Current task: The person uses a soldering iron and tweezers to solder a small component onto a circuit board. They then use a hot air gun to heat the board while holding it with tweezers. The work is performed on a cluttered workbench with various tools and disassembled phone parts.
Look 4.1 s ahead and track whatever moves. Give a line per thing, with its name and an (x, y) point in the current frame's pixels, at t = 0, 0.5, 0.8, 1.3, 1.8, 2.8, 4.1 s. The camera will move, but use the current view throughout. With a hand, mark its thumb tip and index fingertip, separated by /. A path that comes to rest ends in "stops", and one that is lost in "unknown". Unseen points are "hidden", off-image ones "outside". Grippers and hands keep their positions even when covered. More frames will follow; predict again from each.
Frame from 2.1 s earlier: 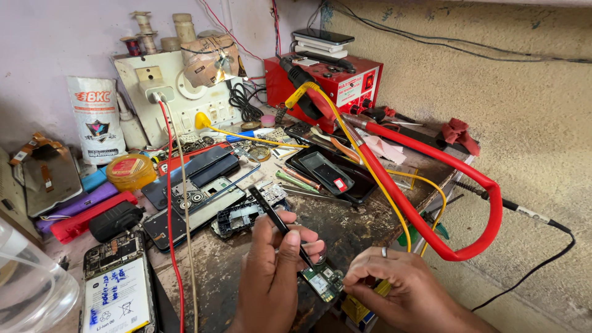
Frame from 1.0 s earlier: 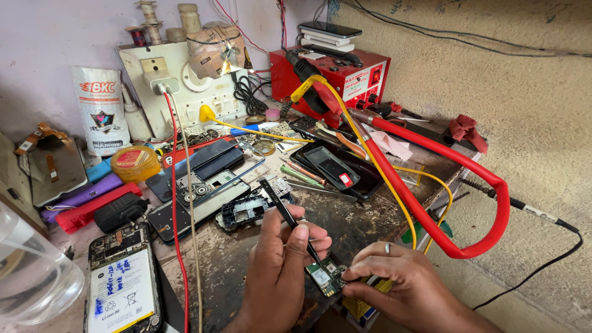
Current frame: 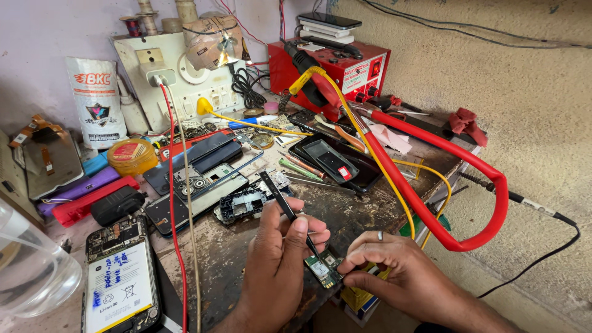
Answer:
black tweezers: (290, 213) (288, 212) (288, 212) (288, 213) (282, 209) (277, 204) (281, 217)
hot air gun with red hose: (311, 69) (311, 69) (311, 69) (311, 69) (311, 69) (340, 35) (376, 313)
left hand: (298, 220)/(302, 207) (299, 220)/(302, 207) (297, 220)/(301, 206) (298, 221)/(302, 207) (296, 217)/(298, 205) (291, 212)/(294, 204) (308, 235)/(300, 215)
right hand: (347, 283)/(344, 275) (348, 284)/(344, 275) (347, 284)/(343, 275) (346, 287)/(344, 274) (376, 122)/(377, 117) (346, 77)/(364, 50) (348, 317)/(362, 288)

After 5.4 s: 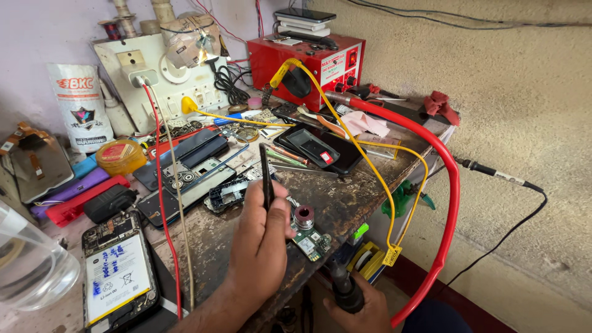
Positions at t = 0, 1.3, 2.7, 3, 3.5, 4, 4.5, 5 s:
black tweezers: (267, 183) (257, 180) (279, 169) (284, 191) (283, 191) (288, 193) (287, 196) (281, 193)
hot air gun with red hose: (346, 290) (357, 285) (342, 283) (342, 282) (343, 280) (340, 280) stops
left hand: (283, 200)/(287, 194) (262, 194)/(258, 193) (288, 195)/(298, 183) (299, 200)/(298, 192) (302, 207)/(301, 199) (301, 207)/(297, 195) (302, 209)/(302, 197) (292, 201)/(296, 196)
right hand: (328, 303)/(336, 279) (337, 298)/(344, 275) (322, 296)/(330, 267) (322, 295)/(330, 266) (322, 293)/(332, 265) (321, 293)/(330, 264) stops

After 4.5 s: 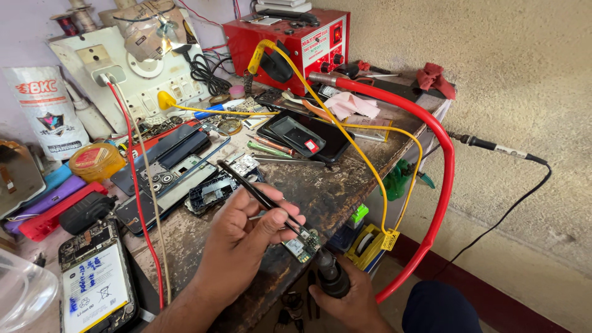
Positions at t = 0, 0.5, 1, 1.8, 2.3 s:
left hand: (279, 212)/(279, 197) (267, 204)/(272, 197) (262, 203)/(266, 197) (283, 215)/(282, 203) (281, 212)/(287, 207)

